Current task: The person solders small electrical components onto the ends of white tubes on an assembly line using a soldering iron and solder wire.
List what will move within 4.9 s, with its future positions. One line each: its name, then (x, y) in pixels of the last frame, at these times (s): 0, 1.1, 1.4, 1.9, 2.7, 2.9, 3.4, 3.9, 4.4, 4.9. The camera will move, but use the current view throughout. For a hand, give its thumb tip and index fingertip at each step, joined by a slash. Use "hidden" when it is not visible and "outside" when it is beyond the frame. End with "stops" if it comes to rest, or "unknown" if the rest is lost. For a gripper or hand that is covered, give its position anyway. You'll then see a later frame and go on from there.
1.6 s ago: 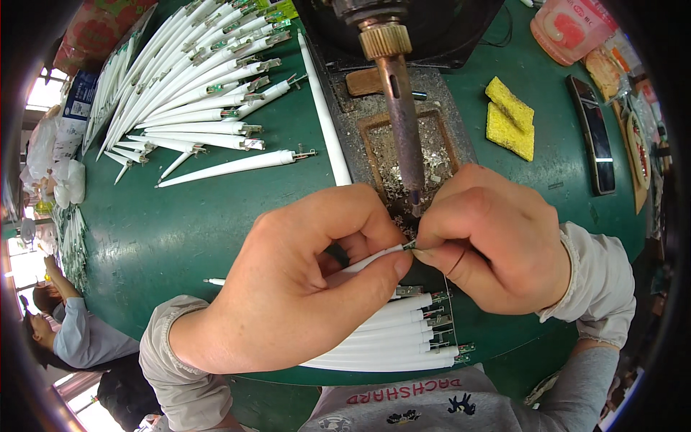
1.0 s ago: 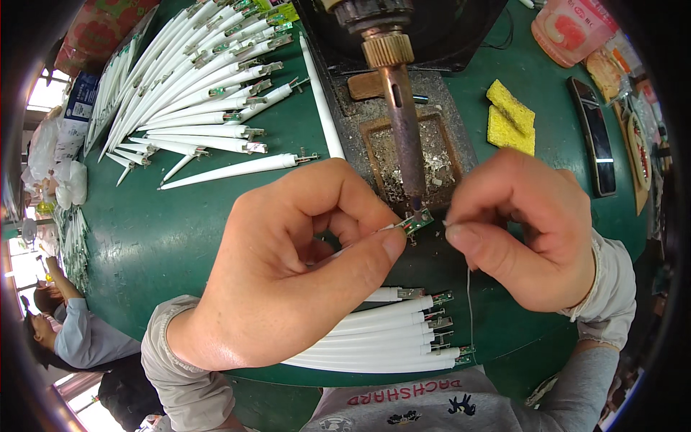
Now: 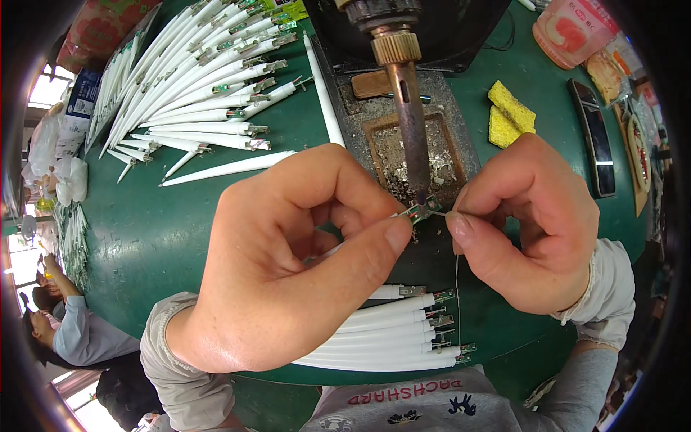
solder wire: (457, 281) (497, 294) (449, 221) (488, 283) (439, 307) (440, 299) (437, 301) (437, 302) (441, 308) (453, 305)
white tube with circuit board: (335, 251) (356, 265) (261, 283) (371, 271) stops
white tube with circuit board: (238, 166) (238, 166) (238, 166) (230, 176) (361, 275) (361, 272) (362, 273) (355, 281) stops
left hand: (403, 237)/(378, 230) (383, 262)/(384, 249) (389, 280)/(386, 272) (302, 173)/(292, 163) (396, 294)/(401, 264) (394, 281)/(394, 258) (382, 278)/(393, 244) (390, 283)/(391, 257) stops
right hand: (466, 230)/(479, 209) (470, 206)/(480, 193) (458, 221)/(466, 209) (469, 198)/(478, 192) (456, 263)/(451, 242) (457, 257)/(452, 234) (453, 272)/(447, 242) (452, 271)/(445, 239) (448, 280)/(443, 245) (455, 263)/(451, 253)

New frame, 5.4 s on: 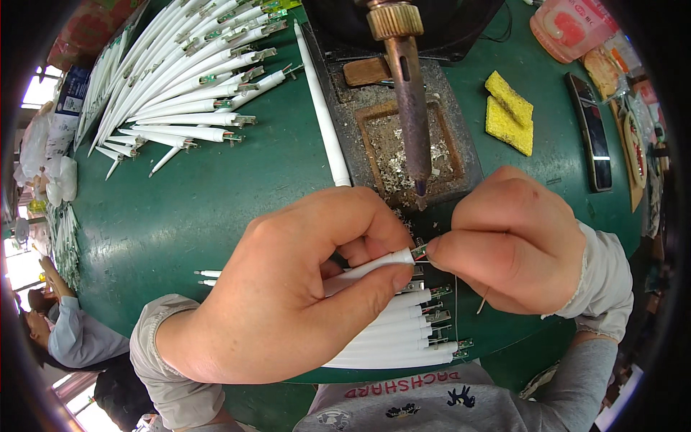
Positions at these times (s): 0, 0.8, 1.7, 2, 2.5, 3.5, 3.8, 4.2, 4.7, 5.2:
solder wire: (456, 302) (455, 297) (465, 280) (461, 281) (460, 286) (451, 280) (453, 278) (482, 285) (474, 286) (476, 259)
white tube with circuit board: (351, 275) (356, 269) (335, 238) (331, 243) (338, 249) (334, 237) (326, 230) (342, 273) (265, 264) (294, 258)
left hand: (389, 277)/(385, 251) (390, 270)/(384, 253) (398, 226)/(377, 217) (402, 229)/(378, 218) (395, 249)/(375, 233) (399, 221)/(374, 202) (377, 224)/(356, 208) (383, 273)/(381, 255) (402, 314)/(394, 290) (125, 172)/(122, 159)
right hand: (462, 268)/(446, 242) (447, 247)/(446, 228) (463, 231)/(471, 208) (462, 239)/(472, 208) (445, 243)/(446, 191) (452, 221)/(463, 186) (454, 218)/(468, 188) (455, 209)/(463, 192) (454, 231)/(465, 215) (460, 199)/(469, 191)

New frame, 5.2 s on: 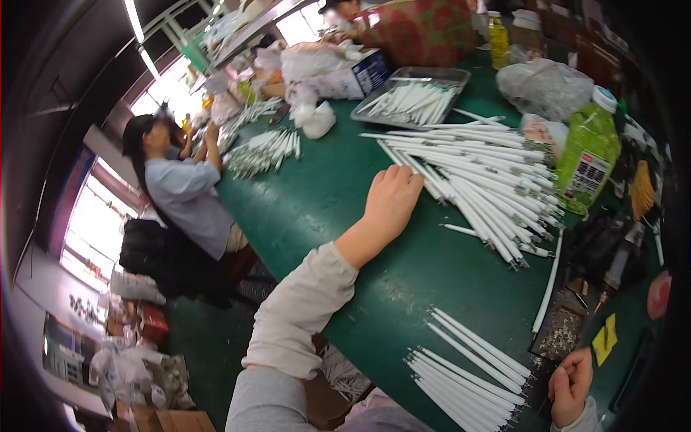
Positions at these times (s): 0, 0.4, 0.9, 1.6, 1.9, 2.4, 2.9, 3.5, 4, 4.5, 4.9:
solder wire: (543, 404) (545, 403) (540, 412) (532, 400) (534, 399) (537, 395) (539, 394) (552, 394) (553, 391) stops
white tube with circuit board: (408, 171) (401, 165) (388, 181) (504, 358) (513, 361) (510, 362) (512, 360) (526, 343) (525, 345) (524, 341) (517, 338)
left hand: (409, 190)/(415, 181) (423, 191)/(424, 188) (421, 195)/(429, 188) (516, 372)/(522, 362) (524, 379)/(528, 368) (529, 375)/(532, 366) (531, 371)/(539, 363) (559, 345)/(554, 336) (559, 344)/(555, 337) (562, 340)/(556, 335) (555, 337)/(552, 332)
right hand: (562, 367)/(566, 367) (564, 368)/(564, 365) (565, 370)/(569, 369) (546, 384)/(553, 370) (542, 388)/(551, 372) (547, 383)/(555, 369) (547, 381)/(557, 367) (561, 369)/(568, 365) (563, 369)/(571, 361) (565, 366)/(570, 359) (571, 360)/(573, 356)

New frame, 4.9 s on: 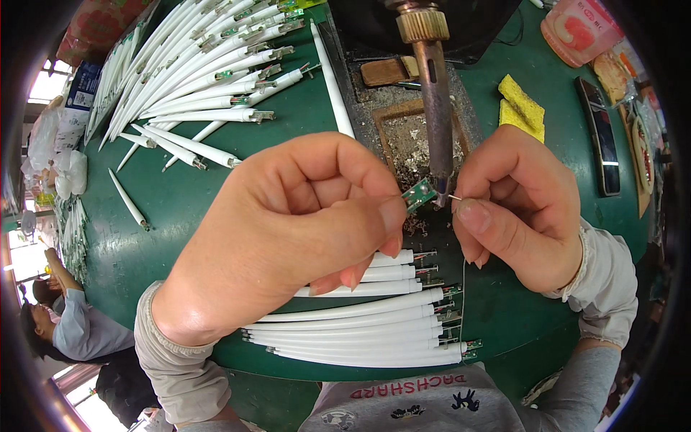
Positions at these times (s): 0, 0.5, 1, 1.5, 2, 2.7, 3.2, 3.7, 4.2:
solder wire: (464, 283) (490, 282) (482, 261) (484, 262) (449, 332) (449, 348) (455, 312) (473, 298) (470, 295)
white tube with circuit board: (345, 225) (301, 258) (311, 256) (321, 254) stops
white tube with circuit board: (128, 200) (128, 200) (128, 200) (132, 215) (261, 309) (369, 321) (358, 284) (357, 247) (348, 248)
left hand: (391, 203)/(381, 193) (403, 308)/(403, 297) (343, 290)/(313, 226) (145, 227)/(140, 217) (349, 348)/(356, 339) (404, 326)/(399, 297) (391, 284)/(393, 262) (402, 234)/(395, 213) (402, 234)/(391, 214)
right hand: (471, 217)/(473, 199) (487, 210)/(487, 204) (478, 200)/(469, 195) (469, 197)/(468, 190) (461, 303)/(466, 262) (468, 300)/(456, 278) (505, 222)/(488, 190) (461, 233)/(473, 210) (466, 233)/(479, 202)

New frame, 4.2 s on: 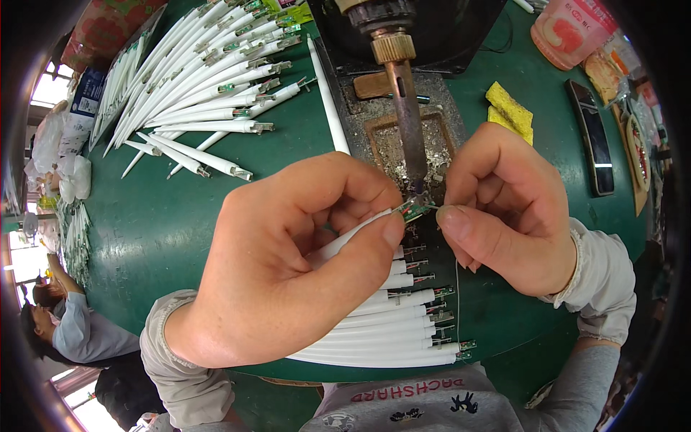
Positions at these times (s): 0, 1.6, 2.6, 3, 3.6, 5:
solder wire: (457, 286) (442, 285) (474, 288) (474, 294) (432, 301) (440, 292)
white tube with circuit board: (214, 126) (214, 126) (214, 126) (235, 156) (359, 270) (356, 271)
left hand: (389, 228)/(380, 211) (393, 211)/(385, 199) (256, 207)/(264, 178) (268, 184)/(276, 158) (392, 279)/(395, 254) (390, 275)/(394, 254)
right hand: (450, 227)/(463, 199) (451, 221)/(455, 191) (454, 209)/(464, 201) (448, 223)/(457, 209) (446, 264)/(445, 238) (445, 266)/(440, 232)

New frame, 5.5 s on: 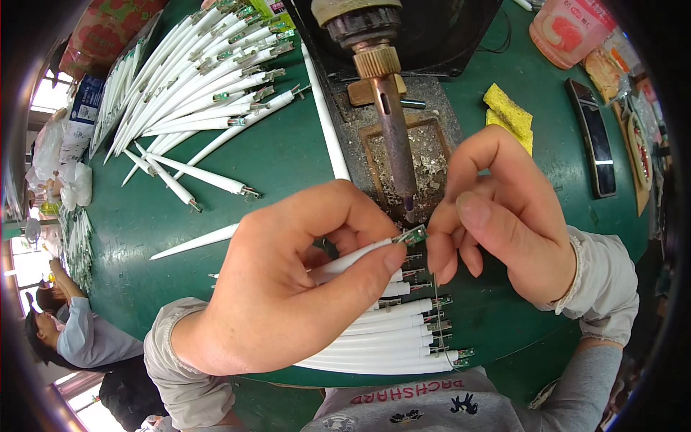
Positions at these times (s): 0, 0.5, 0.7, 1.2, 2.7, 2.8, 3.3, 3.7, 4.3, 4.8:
solder wire: (437, 297) (439, 297) (435, 295) (443, 291) (444, 293) (442, 290) (442, 288) (464, 287) (459, 288) (453, 309)
white tube with circuit board: (340, 264) (334, 248) (333, 249) (339, 255) (330, 244) (327, 244) (326, 246) (340, 272) (310, 312) (312, 329)
left hand: (383, 264)/(377, 250) (391, 244)/(373, 236) (391, 248)/(370, 237) (385, 250)/(367, 242) (385, 235)/(373, 215) (386, 234)/(374, 215) (375, 234)/(367, 218) (375, 276)/(374, 253) (383, 326)/(389, 312) (236, 244)/(231, 225)
right hand: (453, 225)/(454, 201) (445, 243)/(456, 230) (445, 239)/(456, 226) (442, 248)/(453, 221) (443, 231)/(451, 209) (448, 230)/(455, 205) (450, 220)/(462, 199) (447, 213)/(458, 195) (444, 215)/(453, 201) (431, 247)/(445, 230)

